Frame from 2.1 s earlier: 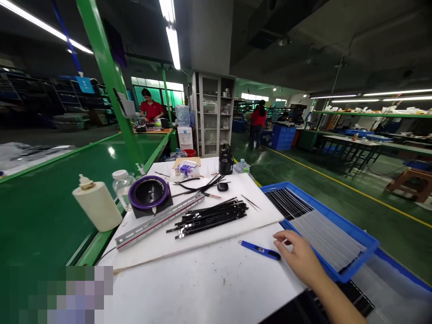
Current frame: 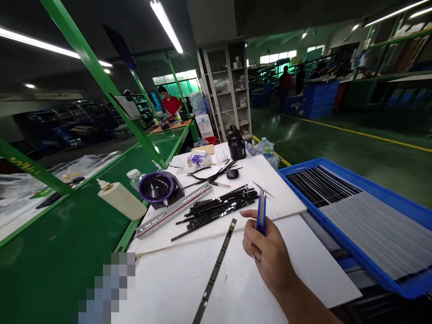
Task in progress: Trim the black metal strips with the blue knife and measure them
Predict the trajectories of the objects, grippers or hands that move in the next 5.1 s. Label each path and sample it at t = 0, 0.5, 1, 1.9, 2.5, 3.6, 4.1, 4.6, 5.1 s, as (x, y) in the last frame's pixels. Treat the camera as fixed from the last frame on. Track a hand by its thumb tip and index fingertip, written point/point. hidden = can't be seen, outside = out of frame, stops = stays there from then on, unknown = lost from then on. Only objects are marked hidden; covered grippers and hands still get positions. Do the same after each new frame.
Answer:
blue utility knife: (261, 214) (263, 220) (236, 248) (215, 288) outside outside outside stops
right hand: (245, 226)/(240, 219) (247, 240)/(239, 237) (220, 271)/(211, 265) (211, 309)/(206, 302) outside outside outside outside outside

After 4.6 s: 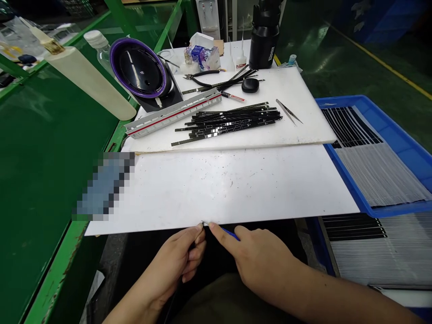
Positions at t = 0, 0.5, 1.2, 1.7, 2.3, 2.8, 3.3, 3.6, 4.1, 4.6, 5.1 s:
right hand: (243, 255)/(212, 226) (240, 251)/(211, 225) (240, 257)/(211, 226) (240, 253)/(213, 225) (240, 258)/(211, 227) (240, 253)/(212, 225) (239, 255)/(211, 226) (241, 258)/(211, 227) (241, 259)/(212, 228) (241, 259)/(212, 228) (242, 264)/(211, 230)

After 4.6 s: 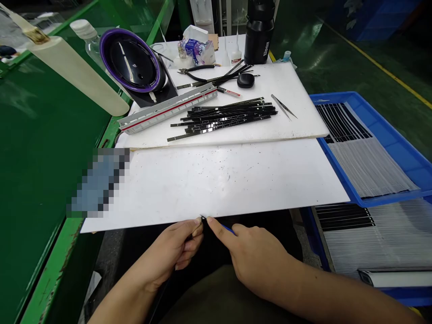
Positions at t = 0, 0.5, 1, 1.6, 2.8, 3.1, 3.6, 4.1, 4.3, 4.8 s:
blue utility knife: (229, 229) (226, 233) (228, 232) (228, 229) (232, 221) (223, 226) (220, 227) (221, 229) (221, 231) (219, 228)
black metal strip: (198, 228) (197, 227) (197, 229) (193, 230) (173, 250) (171, 273) (166, 279) (164, 283) stops
left hand: (201, 218)/(192, 238) (201, 217)/(191, 239) (201, 218)/(191, 238) (199, 218)/(189, 236) (187, 223)/(193, 237) (194, 222)/(192, 240) stops
right hand: (238, 249)/(210, 220) (239, 254)/(209, 222) (239, 251)/(209, 221) (240, 248)/(211, 218) (237, 235)/(215, 210) (231, 240)/(207, 217) (228, 242)/(202, 220) (233, 246)/(204, 221) (231, 247)/(202, 221) (229, 241)/(202, 218)

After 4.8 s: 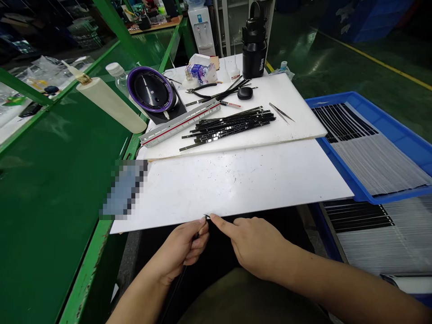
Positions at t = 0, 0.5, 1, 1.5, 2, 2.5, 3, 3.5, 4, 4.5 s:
black metal strip: (182, 272) (183, 271) (186, 273) (186, 273) (183, 271) (181, 269) (182, 270) (190, 272) (201, 227) (201, 226)
right hand: (238, 236)/(213, 216) (238, 241)/(212, 217) (236, 244)/(212, 218) (240, 244)/(214, 217) (239, 242)/(213, 218) (240, 241)/(213, 216) (239, 244)/(214, 218) (238, 249)/(214, 218) (240, 247)/(215, 218) (239, 241)/(211, 216)

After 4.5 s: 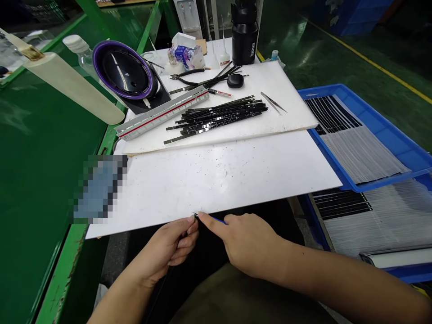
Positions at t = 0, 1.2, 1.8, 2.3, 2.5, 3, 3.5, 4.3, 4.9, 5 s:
blue utility knife: (220, 221) (220, 221) (221, 222) (229, 211) (223, 218) (219, 221) stops
black metal strip: (190, 225) (189, 227) (189, 229) (176, 253) (181, 242) (180, 241) (181, 239) (176, 263) (176, 254) (178, 249)
right hand: (231, 237)/(201, 214) (232, 237)/(201, 214) (231, 238)/(202, 214) (236, 228)/(209, 204) (233, 232)/(205, 209) (229, 236)/(201, 215) stops

